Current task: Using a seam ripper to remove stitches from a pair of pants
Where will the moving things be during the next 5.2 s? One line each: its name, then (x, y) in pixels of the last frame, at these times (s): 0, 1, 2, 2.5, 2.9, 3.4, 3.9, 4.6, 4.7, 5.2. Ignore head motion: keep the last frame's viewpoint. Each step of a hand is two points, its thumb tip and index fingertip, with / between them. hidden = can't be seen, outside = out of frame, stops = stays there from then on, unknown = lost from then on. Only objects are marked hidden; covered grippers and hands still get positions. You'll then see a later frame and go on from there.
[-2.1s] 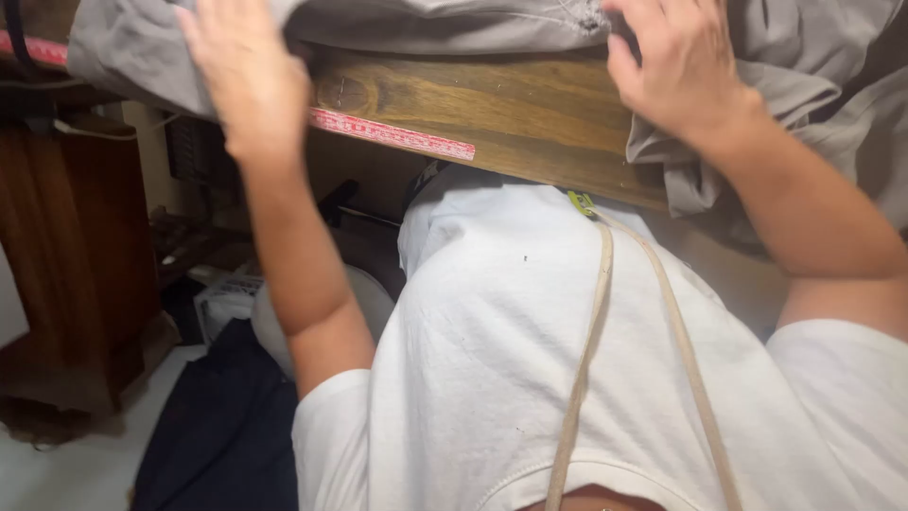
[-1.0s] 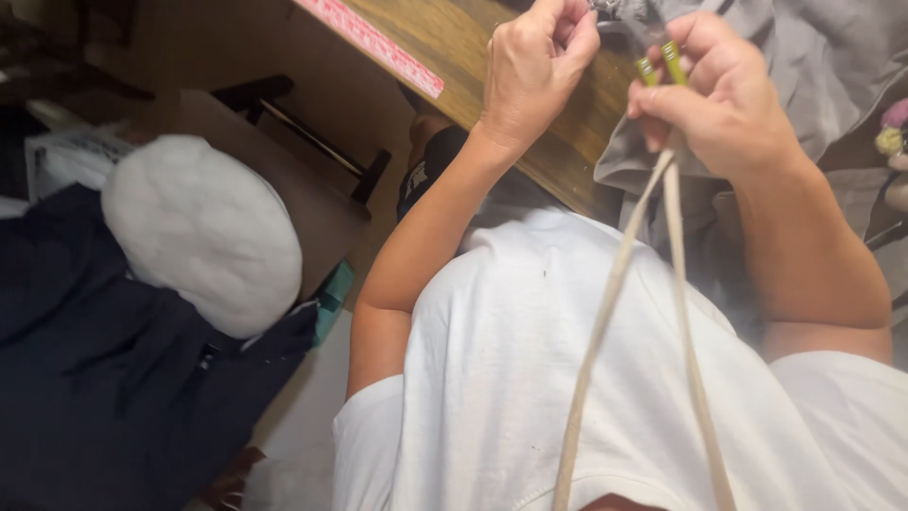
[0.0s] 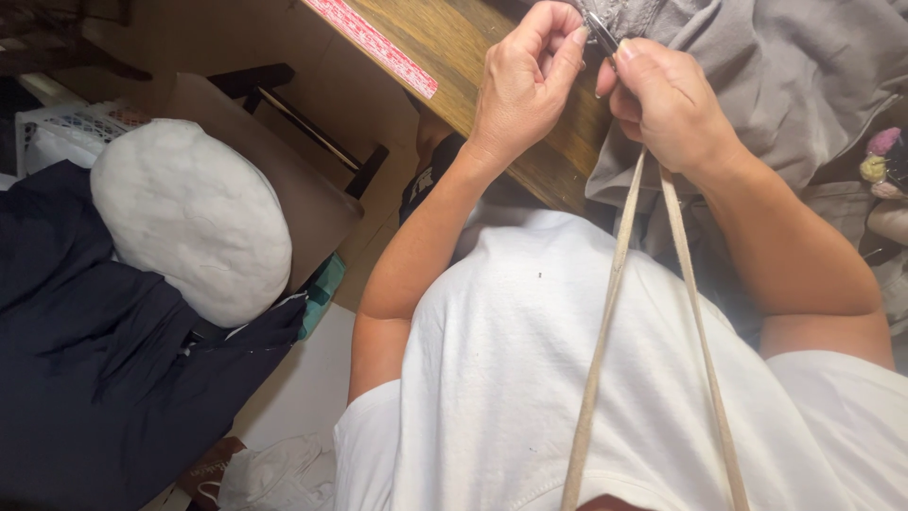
gray pants: (780, 78) (783, 74) (777, 70) (776, 70) (774, 70) (775, 66) (779, 63) (783, 53) stops
green-handled metal thread snips: (609, 45) (605, 40) (598, 35) (597, 34) (602, 38) (602, 34) (596, 31) (593, 29) (591, 29) (596, 36)
left hand: (583, 35)/(574, 48) (585, 37)/(578, 45) (579, 26)/(576, 41) (579, 28)/(576, 43) (575, 32)/(569, 44) (571, 33)/(569, 46) (573, 34)/(571, 42) (569, 42)/(569, 50) stops
right hand: (622, 51)/(605, 89) (613, 40)/(610, 82) (606, 40)/(611, 79) (609, 38)/(608, 82) (612, 42)/(610, 86) (614, 40)/(613, 82) (605, 32)/(608, 73) (606, 25)/(606, 70) (607, 29)/(612, 71) (605, 36)/(612, 80)

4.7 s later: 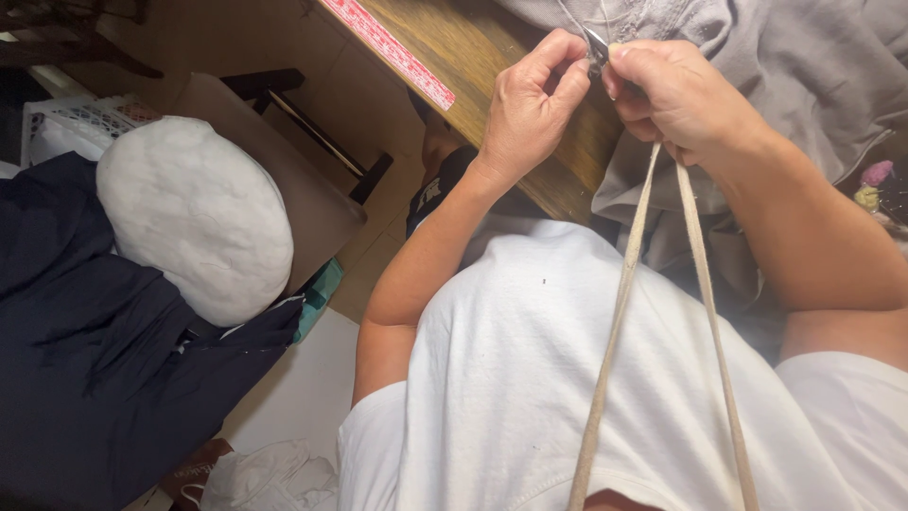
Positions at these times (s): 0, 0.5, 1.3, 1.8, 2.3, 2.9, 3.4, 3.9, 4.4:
right hand: (619, 56)/(623, 95) (618, 61)/(622, 103) (613, 66)/(617, 106) (615, 65)/(612, 108) (619, 71)/(615, 111) (607, 58)/(611, 101) stops

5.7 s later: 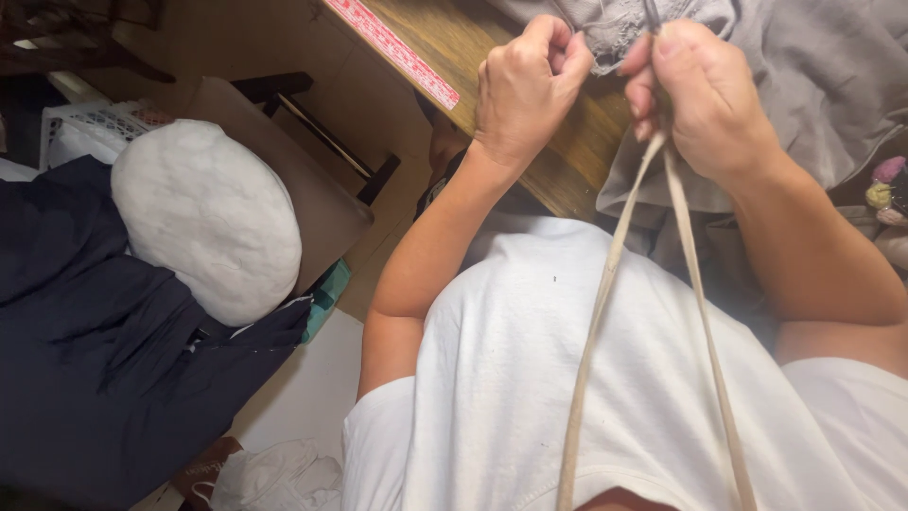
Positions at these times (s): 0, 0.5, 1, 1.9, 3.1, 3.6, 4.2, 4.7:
gray pants: (797, 85) (789, 83) (782, 81) (776, 82) (786, 85) (790, 86) stops
green-handled metal thread snips: (655, 28) (600, 62) (590, 57) (587, 55) (601, 67) (604, 70) (589, 66) (590, 67)
left hand: (576, 46)/(562, 54) (572, 54)/(567, 65) (571, 54)/(567, 65) (570, 58)/(570, 66) (566, 62)/(561, 71) stops
right hand: (661, 34)/(633, 69) (614, 46)/(597, 100) (601, 46)/(604, 100) (597, 45)/(600, 97) (612, 55)/(611, 113) (614, 57)/(617, 116) (596, 54)/(606, 112) (599, 56)/(605, 112)

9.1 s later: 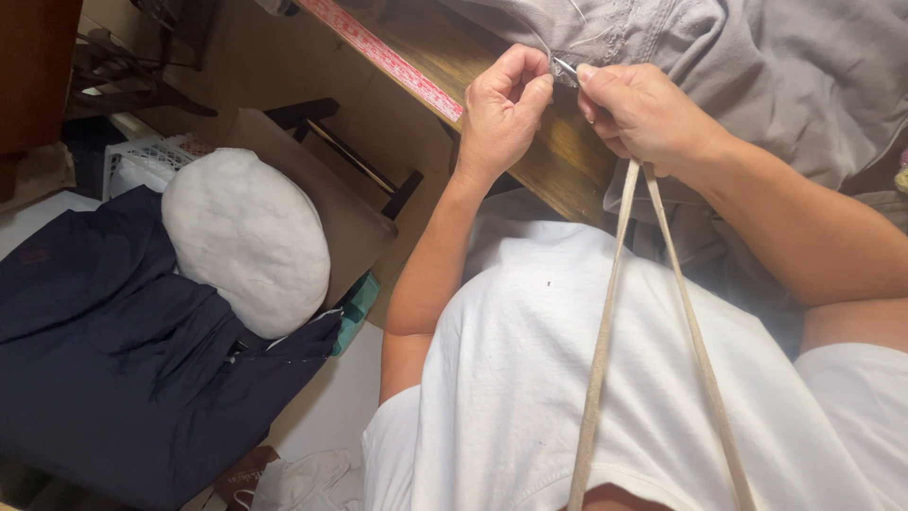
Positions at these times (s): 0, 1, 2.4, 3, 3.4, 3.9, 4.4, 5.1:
gray pants: (783, 85) (755, 40) (748, 54) (732, 26) (709, 13) (731, 64) (734, 91) (734, 89)
green-handled metal thread snips: (575, 74) (603, 3) (550, 68) (556, 61) (555, 64) (573, 74) (554, 79) (549, 70)
left hand: (544, 80)/(542, 91) (534, 71)/(527, 68) (535, 69)/(536, 70) (392, 16)/(373, 76) outside (547, 53)/(506, 58) (527, 63)/(516, 80) (526, 66)/(529, 72)
right hand: (581, 65)/(593, 119) (578, 8)/(584, 6) (553, 53)/(567, 102) (558, 49)/(573, 97) (561, 54)/(571, 107) (584, 62)/(580, 118) (561, 57)/(558, 117) (556, 59)/(567, 113)

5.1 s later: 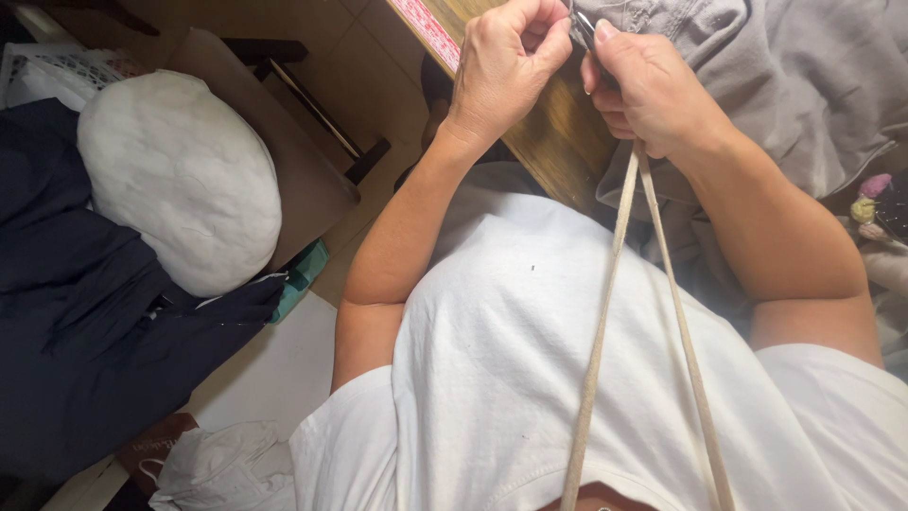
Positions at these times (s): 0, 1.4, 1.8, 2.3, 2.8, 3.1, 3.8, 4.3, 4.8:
green-handled metal thread snips: (587, 34) (582, 19) (578, 19) (580, 18) (581, 21) (580, 21) (579, 10) (578, 11) (587, 14)
right hand: (598, 23)/(596, 85) (593, 6)/(590, 67) (590, 9)/(596, 68) (591, 11)/(590, 70) (593, 9)/(587, 68) (593, 11)/(587, 70) outside/(586, 58) (589, 4)/(586, 59) (602, 2)/(584, 61)

